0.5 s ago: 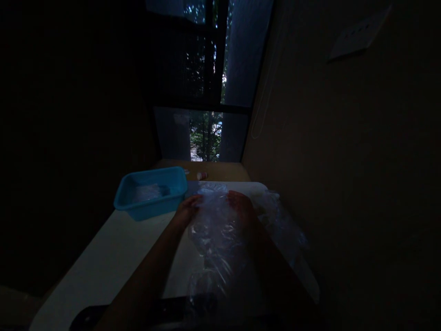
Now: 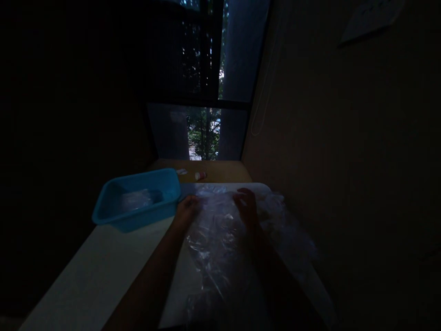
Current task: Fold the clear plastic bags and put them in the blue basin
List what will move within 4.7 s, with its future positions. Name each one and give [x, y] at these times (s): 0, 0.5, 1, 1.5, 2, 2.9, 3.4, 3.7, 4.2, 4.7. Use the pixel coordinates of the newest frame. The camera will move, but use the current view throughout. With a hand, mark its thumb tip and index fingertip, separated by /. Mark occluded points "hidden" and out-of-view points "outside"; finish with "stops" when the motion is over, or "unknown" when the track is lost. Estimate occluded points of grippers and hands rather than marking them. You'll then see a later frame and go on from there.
right hand: [235, 196]/[235, 199] [228, 201]/[227, 204] [232, 198]/[226, 199] [228, 201]/[227, 202] [227, 203]/[227, 205] [230, 200]/[229, 202] stops

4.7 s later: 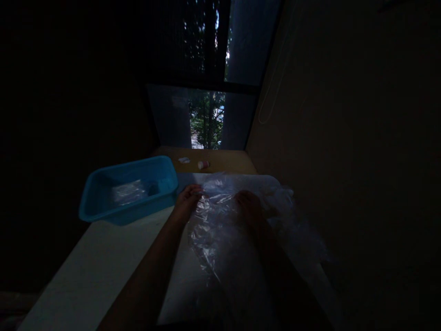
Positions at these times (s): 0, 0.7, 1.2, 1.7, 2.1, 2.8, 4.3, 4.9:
clear plastic bag: [219, 228] [220, 229] [220, 230] [220, 231] [219, 230] [228, 247] [221, 238] [219, 232]
left hand: [202, 195]/[200, 188] [204, 196]/[207, 195] [204, 196]/[204, 209] [208, 198]/[209, 194] [202, 193]/[207, 190] [193, 193]/[197, 182] [210, 207]/[205, 190] [209, 195]/[209, 197]
right hand: [238, 196]/[237, 198] [242, 194]/[240, 193] [242, 194]/[240, 193] [239, 193]/[238, 193] [235, 197]/[234, 195] [247, 199]/[243, 183] [240, 202]/[239, 203] [237, 201]/[233, 199]

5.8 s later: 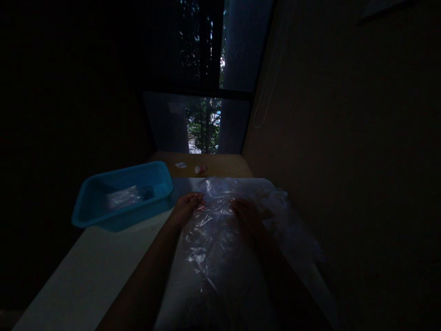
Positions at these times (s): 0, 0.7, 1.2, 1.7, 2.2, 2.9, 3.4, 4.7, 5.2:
left hand: [203, 197]/[203, 197] [206, 202]/[205, 199] [206, 203]/[207, 200] [205, 203]/[204, 205] [202, 200]/[202, 196] [203, 199]/[203, 204] [201, 196]/[202, 202] [203, 198]/[203, 202] [203, 195]/[201, 195]
right hand: [233, 202]/[231, 208] [227, 209]/[226, 206] [230, 207]/[228, 204] [235, 205]/[232, 202] [237, 203]/[233, 195] [235, 202]/[234, 195] [232, 205]/[233, 195] [236, 202]/[238, 191] [233, 205]/[237, 193]

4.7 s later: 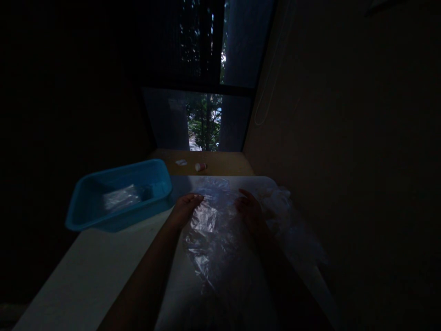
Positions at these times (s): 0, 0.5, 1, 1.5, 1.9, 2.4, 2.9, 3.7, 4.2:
clear plastic bag: [214, 233] [213, 232] [214, 232] [215, 232] [223, 232] [215, 237] [215, 234] stops
left hand: [203, 198]/[203, 202] [203, 195]/[201, 195] [203, 196]/[202, 196] [202, 197]/[200, 193] [201, 197]/[200, 193] [198, 192]/[201, 195] [202, 197]/[202, 196] [198, 194]/[196, 194] [202, 195]/[204, 197]
right hand: [237, 203]/[240, 191] [234, 206]/[238, 193] [236, 203]/[235, 200] [239, 200]/[238, 196] [253, 186]/[248, 178] [225, 198]/[221, 191] [239, 196]/[239, 188] [233, 201]/[232, 199] [237, 196]/[231, 198]

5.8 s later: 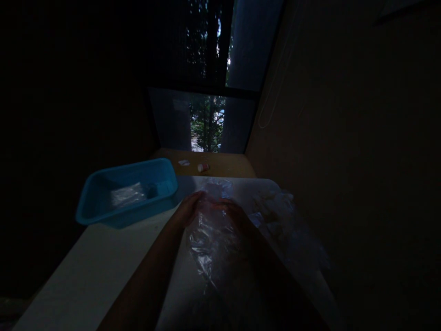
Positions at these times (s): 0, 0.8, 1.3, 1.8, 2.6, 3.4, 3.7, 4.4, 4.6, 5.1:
left hand: [205, 193]/[208, 195] [208, 197]/[210, 199] [213, 206]/[213, 204] [213, 204]/[213, 205] [212, 204]/[211, 205] [211, 203]/[209, 206] [210, 204]/[210, 205] stops
right hand: [224, 206]/[213, 209] [222, 206]/[219, 206] [224, 206]/[227, 213] [225, 204]/[227, 213] [226, 204]/[227, 213] [227, 204]/[228, 213] [227, 205]/[228, 214] [229, 207]/[223, 205] [229, 207]/[223, 207] [225, 206]/[224, 197]

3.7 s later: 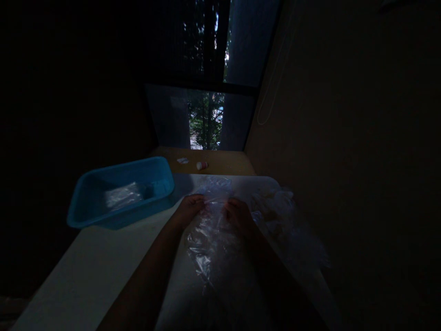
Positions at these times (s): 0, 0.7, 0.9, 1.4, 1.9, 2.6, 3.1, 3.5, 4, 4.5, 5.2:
right hand: [225, 204]/[227, 213] [228, 206]/[221, 204] [228, 206]/[222, 206] [224, 205]/[223, 196] [223, 206]/[222, 198] [223, 204]/[223, 210] [226, 203]/[226, 210] [227, 202]/[229, 214] stops

